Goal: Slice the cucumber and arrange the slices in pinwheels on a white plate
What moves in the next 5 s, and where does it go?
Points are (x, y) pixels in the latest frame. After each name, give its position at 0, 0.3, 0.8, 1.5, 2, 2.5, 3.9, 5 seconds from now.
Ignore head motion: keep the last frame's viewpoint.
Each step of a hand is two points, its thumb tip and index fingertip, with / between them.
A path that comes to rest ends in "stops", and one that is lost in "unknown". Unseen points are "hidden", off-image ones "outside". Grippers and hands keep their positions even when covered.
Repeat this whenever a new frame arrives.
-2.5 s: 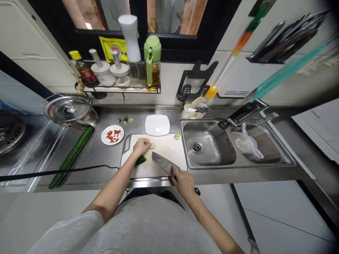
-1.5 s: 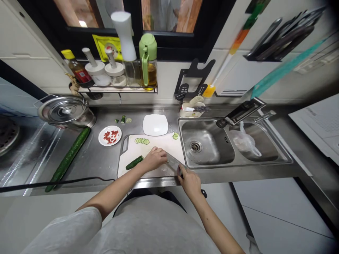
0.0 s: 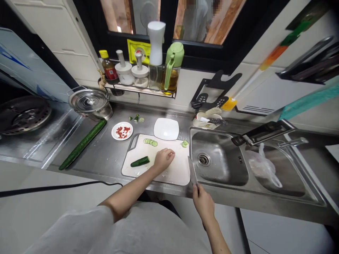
kitchen knife: (193, 174) (171, 169) (154, 168) (153, 169) (152, 169) (152, 167) (152, 166) (168, 168)
left hand: (173, 153)/(174, 154) (144, 159)/(146, 158) (145, 162)/(148, 158) (144, 161)/(147, 158) (145, 162)/(147, 161) (145, 162)/(147, 161) (145, 162)/(148, 160) (158, 159)/(159, 154)
right hand: (195, 185)/(195, 184) (175, 180)/(175, 176) (159, 179)/(159, 178) (158, 183)/(157, 179) (153, 185)/(155, 180) (153, 184)/(154, 177) (157, 180)/(154, 176) (172, 179)/(173, 167)

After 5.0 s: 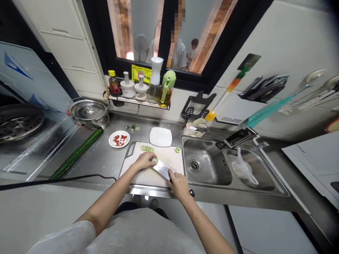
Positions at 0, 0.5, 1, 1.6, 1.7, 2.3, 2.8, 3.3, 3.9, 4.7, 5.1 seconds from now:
kitchen knife: (165, 171) (169, 176) (171, 174) (171, 170) (171, 171) (172, 172) (175, 169) (178, 172) (176, 172) (152, 173) (150, 172)
short cucumber piece: hidden (142, 167) (142, 167) (131, 150) (130, 147) (131, 146) (130, 149) stops
cucumber slice: (155, 160) (152, 151) (150, 149) (150, 149) (150, 149) (150, 149) (150, 149) (151, 149) (148, 157) (141, 165) (141, 165)
left hand: (156, 163)/(156, 158) (152, 151)/(152, 150) (148, 156)/(148, 153) (134, 154)/(130, 151) (133, 150)/(129, 147) (135, 149)/(128, 145) (148, 154)/(148, 150) (152, 150)/(152, 149) (147, 156)/(149, 154) (139, 166)/(141, 163) (139, 165)/(141, 163)
right hand: (169, 181)/(169, 170) (175, 187)/(176, 179) (175, 184)/(176, 178) (173, 180)/(176, 176) (173, 180)/(176, 177) (174, 181)/(177, 179) (177, 179)/(178, 177) (180, 182)/(180, 181) (178, 181)/(178, 180) (157, 178)/(158, 179) (155, 178)/(157, 179)

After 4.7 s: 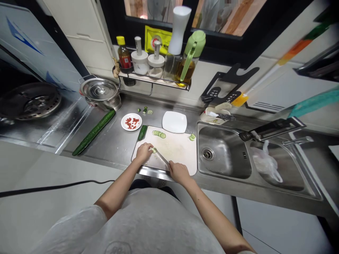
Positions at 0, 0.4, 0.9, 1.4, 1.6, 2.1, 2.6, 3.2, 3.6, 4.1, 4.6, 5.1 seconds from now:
kitchen knife: (164, 159) (162, 158) (162, 158) (162, 158) (163, 161) (171, 168) (178, 162) (185, 164) (185, 164) (179, 163) (163, 160) (161, 158)
cucumber slice: (154, 150) (154, 150) (154, 150) (154, 150) (154, 150) (154, 151) (148, 147) hidden hidden hidden hidden hidden
cucumber slice: hidden hidden hidden hidden hidden hidden hidden (164, 136) (163, 135) (158, 149) (153, 149) (153, 149)
left hand: (152, 151)/(153, 148) (152, 150)/(153, 147) (152, 150)/(153, 147) (152, 150)/(153, 147) (151, 150)/(152, 147) (152, 150)/(152, 149) (149, 146)/(150, 143) (162, 136)/(162, 135) (160, 134)/(161, 134) (156, 148)/(158, 146) (150, 147)/(152, 146) (149, 148)/(153, 146)
right hand: (169, 165)/(170, 166) (168, 164)/(169, 165) (170, 166)/(169, 165) (171, 168)/(168, 165) (172, 170)/(169, 167) (178, 176)/(178, 176) (183, 170)/(184, 171) (190, 174)/(190, 175) (191, 173)/(190, 175) (184, 171)/(184, 173) (169, 166)/(169, 167) (167, 164)/(167, 165)

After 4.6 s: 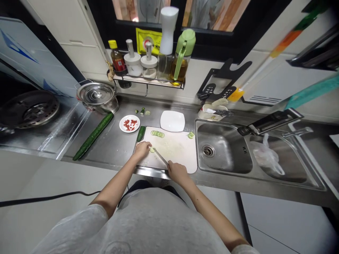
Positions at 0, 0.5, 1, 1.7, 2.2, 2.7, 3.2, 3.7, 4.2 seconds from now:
kitchen knife: (163, 159) (160, 158) (160, 157) (170, 167) (170, 167) (171, 166) (178, 162) (181, 162) (175, 161)
cucumber slice: (153, 150) (152, 149) (152, 150) (153, 150) (145, 152) (145, 151) hidden hidden hidden
cucumber slice: hidden hidden hidden hidden hidden hidden (163, 136) (163, 136) (157, 147)
left hand: (149, 147)/(151, 146) (149, 149)/(152, 146) (149, 149)/(152, 146) (150, 149)/(152, 148) (143, 152)/(143, 150) (142, 149)/(143, 149) (161, 135)/(162, 132) (162, 135)/(162, 135) (157, 147)/(156, 146)
right hand: (169, 165)/(169, 166) (167, 164)/(167, 164) (168, 165)/(166, 164) (177, 174)/(176, 175) (177, 174)/(176, 176) (178, 173)/(177, 174) (184, 171)/(184, 173) (186, 172)/(186, 174) (181, 169)/(181, 171)

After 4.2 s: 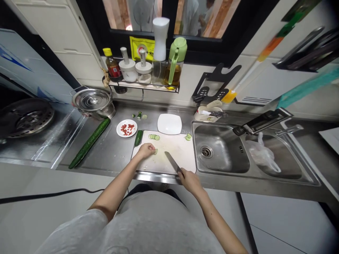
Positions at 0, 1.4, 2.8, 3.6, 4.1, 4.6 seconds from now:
kitchen knife: (173, 164) (158, 160) (169, 167) (171, 166) (170, 164) (174, 161)
cucumber slice: (155, 151) (151, 153) (152, 153) (143, 155) (143, 155) hidden
left hand: (155, 151)/(153, 150) (147, 151)/(149, 150) (149, 152)/(150, 151) (141, 154)/(142, 151) (139, 155)/(140, 153) (156, 139)/(156, 136)
right hand: (179, 172)/(180, 174) (167, 169)/(165, 166) (176, 176)/(175, 176) (176, 174)/(177, 175) (176, 173)/(177, 174) (179, 169)/(180, 171)

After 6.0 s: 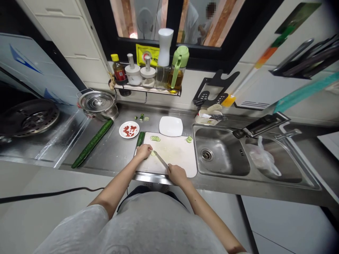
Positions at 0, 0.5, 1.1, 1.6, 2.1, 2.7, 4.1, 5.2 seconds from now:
kitchen knife: (163, 162) (161, 161) (159, 159) (163, 164) (171, 164) stops
cucumber slice: hidden hidden hidden hidden hidden (158, 140) (158, 139) (154, 155)
right hand: (169, 168)/(169, 169) (168, 168)/(167, 168) (168, 168)/(166, 167) (173, 174)/(171, 172) (177, 171)/(178, 171) stops

